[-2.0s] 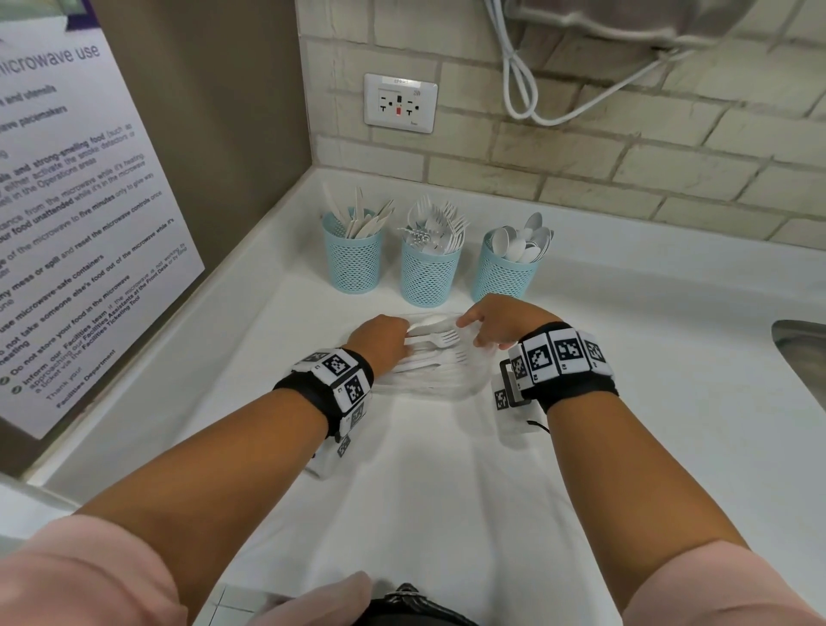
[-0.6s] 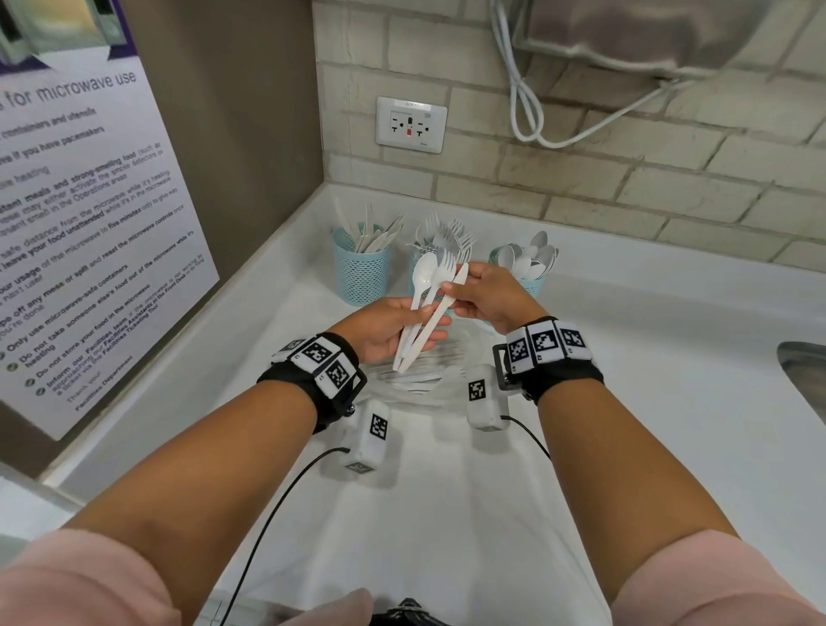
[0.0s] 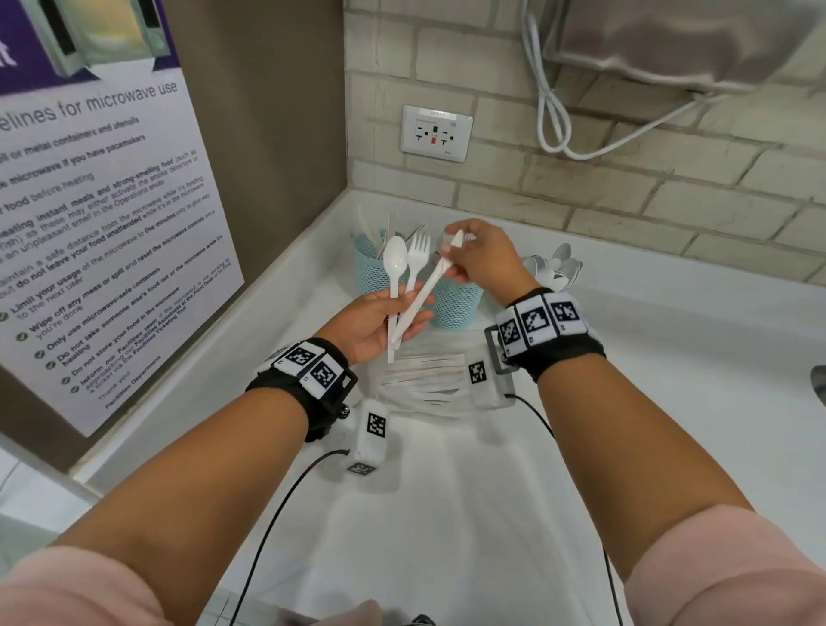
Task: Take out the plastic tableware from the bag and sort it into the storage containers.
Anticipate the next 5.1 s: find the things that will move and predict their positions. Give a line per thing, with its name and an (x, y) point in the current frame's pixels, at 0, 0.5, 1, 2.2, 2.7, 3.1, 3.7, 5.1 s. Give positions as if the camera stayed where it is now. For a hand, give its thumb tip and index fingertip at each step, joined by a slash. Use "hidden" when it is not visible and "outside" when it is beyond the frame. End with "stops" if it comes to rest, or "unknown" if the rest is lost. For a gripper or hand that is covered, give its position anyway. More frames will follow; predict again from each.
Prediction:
clear plastic bag: (431, 383) (431, 383) (431, 383) (431, 383) (431, 383) (431, 383) (431, 383) (468, 383)
white plastic knife: (430, 284) (396, 219) hidden hidden hidden hidden hidden hidden
white plastic fork: (409, 287) (352, 273) (369, 274) hidden hidden hidden hidden hidden
white plastic spoon: (394, 294) (341, 284) (356, 287) (422, 298) (467, 279) (582, 223) hidden hidden
left hand: (411, 295)/(425, 286) (354, 271)/(361, 265) (371, 279)/(381, 270) (421, 279)/(447, 288) (468, 272)/(485, 284) (449, 379)/(448, 365) (447, 397)/(438, 366) (449, 377)/(438, 368)
right hand: (445, 242)/(447, 231) (421, 174)/(409, 167) (394, 211)/(389, 215) (472, 237)/(461, 233) (475, 228)/(475, 226) (638, 170)/(624, 176) (535, 254)/(530, 261) (499, 368)/(480, 345)

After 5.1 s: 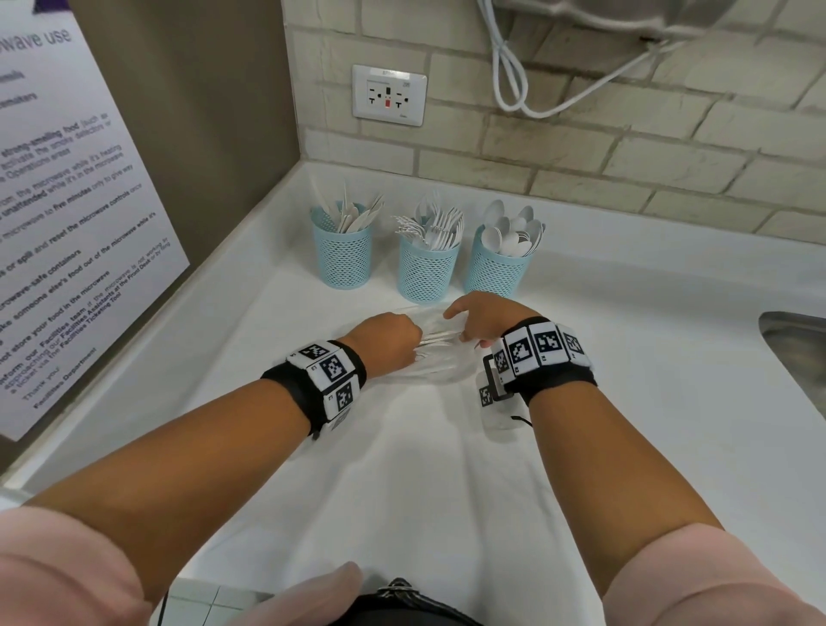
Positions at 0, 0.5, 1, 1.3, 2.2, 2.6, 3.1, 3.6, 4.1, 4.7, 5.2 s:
white plastic spoons: hidden (430, 332) (415, 281) (417, 286) (464, 244) (539, 178) hidden hidden hidden hidden hidden
bunch of white plastic knives: hidden (414, 324) (393, 285) (392, 292) (408, 287) (402, 281) (402, 285) (406, 286) (403, 287) (395, 246) (356, 177)
left hand: (417, 349)/(407, 340) (415, 341)/(393, 342) (422, 271)/(430, 273) (420, 276)/(432, 277) (433, 264)/(445, 270) (420, 252)/(436, 267) (413, 268)/(440, 273) (422, 271)/(440, 266) (418, 261)/(437, 261) (379, 241)/(407, 267) (362, 327)/(367, 313)
right hand: (467, 336)/(447, 314) (475, 333)/(454, 317) (420, 249)/(419, 245) (421, 260)/(423, 245) (492, 206)/(491, 192) (581, 140)/(576, 133) (507, 221)/(496, 207) (424, 225)/(432, 196) (413, 248)/(407, 225) (399, 199)/(401, 182) (373, 131)/(368, 124)

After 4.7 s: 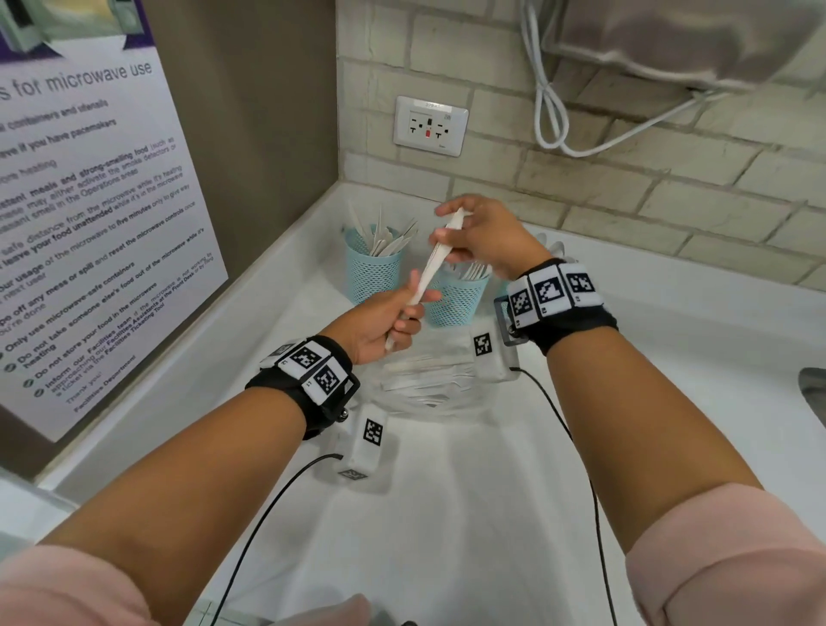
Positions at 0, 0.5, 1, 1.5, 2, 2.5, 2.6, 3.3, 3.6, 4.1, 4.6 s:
clear plastic bag: (435, 383) (435, 383) (415, 380) (435, 386) (448, 377) (451, 382) (449, 383) (444, 389) (444, 390) (434, 389) (434, 389)
bunch of white plastic knives: (427, 275) (394, 204) hidden hidden hidden hidden hidden hidden hidden hidden hidden
bunch of white plastic forks: hidden hidden hidden hidden hidden hidden hidden (437, 387) (437, 387) (443, 327) (449, 317)
white plastic knife: hidden hidden hidden hidden hidden hidden hidden (432, 368) (434, 370) (433, 319) (438, 305)
left hand: (411, 269)/(437, 296) (386, 351)/(392, 337) (372, 351)/(395, 346) (413, 348)/(420, 349) (437, 391)/(419, 370) (437, 387)/(426, 367) (436, 388)/(425, 368) (425, 372)/(410, 380) (436, 394)/(418, 388) (452, 324)/(456, 336) (446, 297)/(466, 311)
right hand: (435, 229)/(438, 213) (415, 162)/(410, 155) (375, 240)/(361, 238) (453, 343)/(450, 334) (487, 386)/(471, 338) (486, 383)/(473, 345) (487, 384)/(473, 345) (489, 384)/(473, 349) (487, 384)/(473, 350) (464, 334)/(464, 308) (466, 291)/(467, 283)

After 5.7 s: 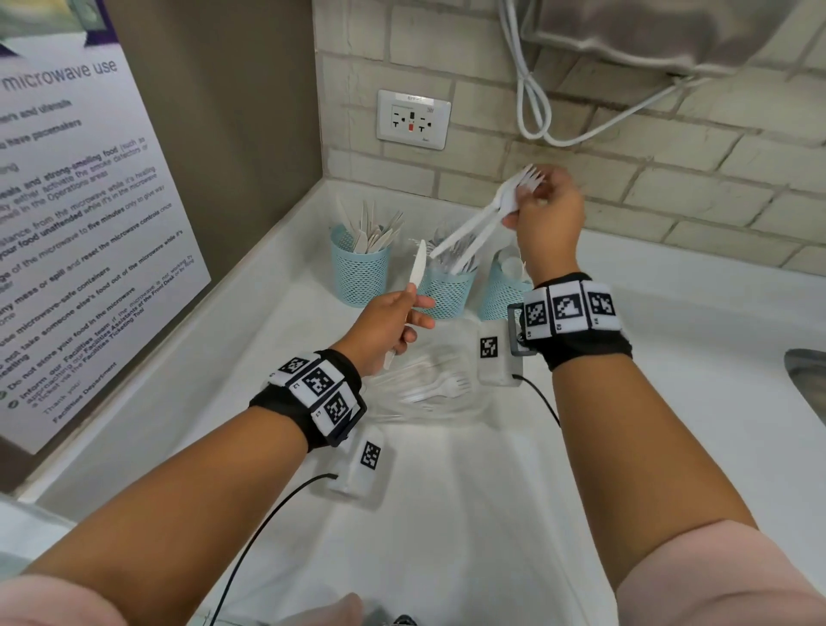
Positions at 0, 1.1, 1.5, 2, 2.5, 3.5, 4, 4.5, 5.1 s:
bunch of white plastic forks: (485, 222) (467, 205) hidden hidden hidden hidden hidden hidden hidden
white plastic knife: (408, 299) (401, 305) (399, 305) (403, 303) (399, 174) hidden hidden hidden hidden
left hand: (413, 283)/(433, 301) (403, 289)/(427, 303) (401, 289)/(424, 303) (405, 278)/(430, 293) (404, 329)/(408, 333) (425, 400)/(409, 357) (421, 392)/(412, 373) (413, 376)/(416, 364) (433, 364)/(416, 365)
right hand: (526, 191)/(526, 173) (506, 172)/(500, 155) (459, 230)/(449, 228) (406, 227)/(411, 207) (445, 140)/(431, 124) (458, 355)/(447, 348) (483, 379)/(456, 326) (466, 373)/(450, 334) (469, 369)/(464, 372)

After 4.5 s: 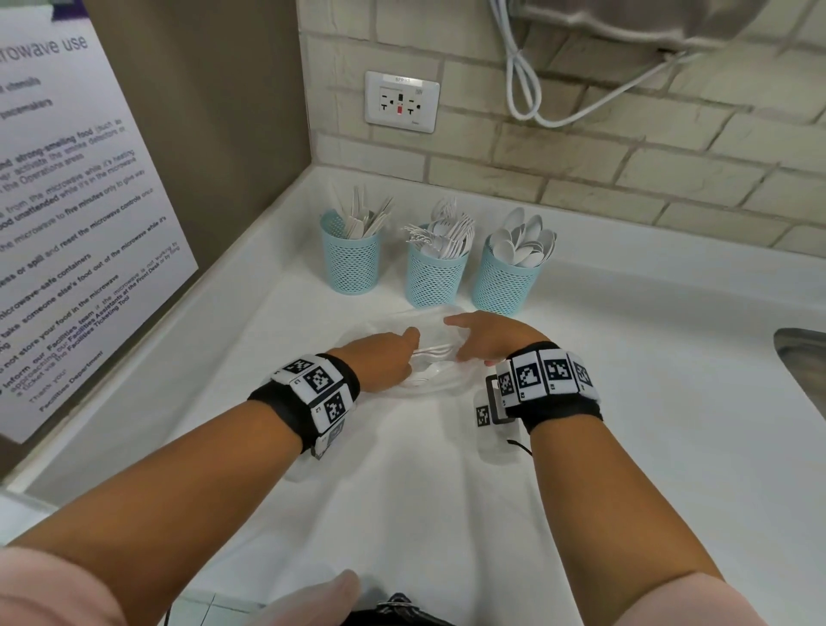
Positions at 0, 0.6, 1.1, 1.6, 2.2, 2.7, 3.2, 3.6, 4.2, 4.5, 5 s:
clear plastic bag: (426, 355) (428, 359) (421, 363) (412, 365) stops
bunch of white plastic forks: (419, 352) (423, 345) (410, 325) (404, 297) (408, 304) (420, 293) (474, 203) (452, 218) hidden hidden hidden
white plastic knife: hidden hidden hidden (413, 291) (407, 299) (403, 294) (398, 290) (394, 283) (394, 291) (391, 285) (401, 167)
left hand: (406, 361)/(409, 349) (426, 349)/(408, 350) (420, 319)/(415, 327) (422, 280)/(432, 274) (411, 279)/(431, 279) (429, 278)/(440, 292) (403, 269)/(421, 274) (397, 262)/(416, 260) (397, 270)/(416, 268) (393, 256)/(409, 253) (376, 258)/(391, 267)
right hand: (459, 357)/(443, 319) (462, 353)/(457, 356) (474, 353)/(452, 341) (431, 244)/(440, 239) (434, 263)/(434, 252) (425, 265)/(437, 263) (515, 174)/(513, 147) (478, 183)/(462, 172) (441, 215)/(437, 191) (395, 211)/(394, 191) (446, 118)/(442, 101)

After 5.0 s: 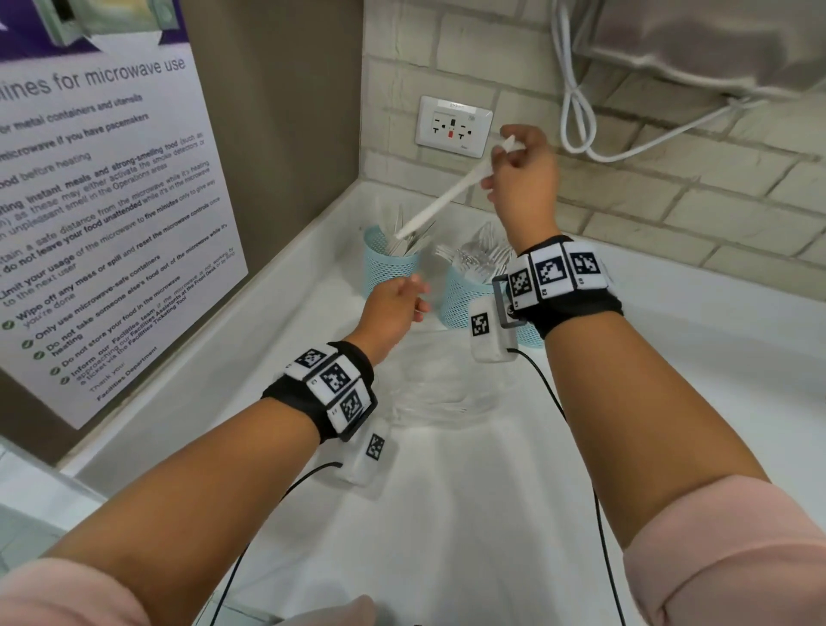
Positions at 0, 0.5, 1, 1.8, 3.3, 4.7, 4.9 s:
clear plastic bag: (441, 387) (441, 387) (435, 390) (458, 383) (455, 382) (453, 399) (453, 399)
white plastic knife: (452, 192) (392, 238) hidden hidden hidden hidden hidden
bunch of white plastic spoons: hidden hidden hidden hidden (431, 315) (469, 315) (480, 311)
left hand: (418, 278)/(431, 288) (396, 346)/(421, 354) (416, 363)/(425, 348) (446, 407)/(446, 388) (447, 306)/(456, 315) (466, 306)/(475, 324) (475, 315)/(475, 331)
right hand: (501, 148)/(500, 132) (403, 214)/(385, 209) (434, 261)/(427, 269) (489, 431)/(488, 355) (497, 393)/(489, 358) (486, 291)/(484, 277) (475, 286)/(483, 279)

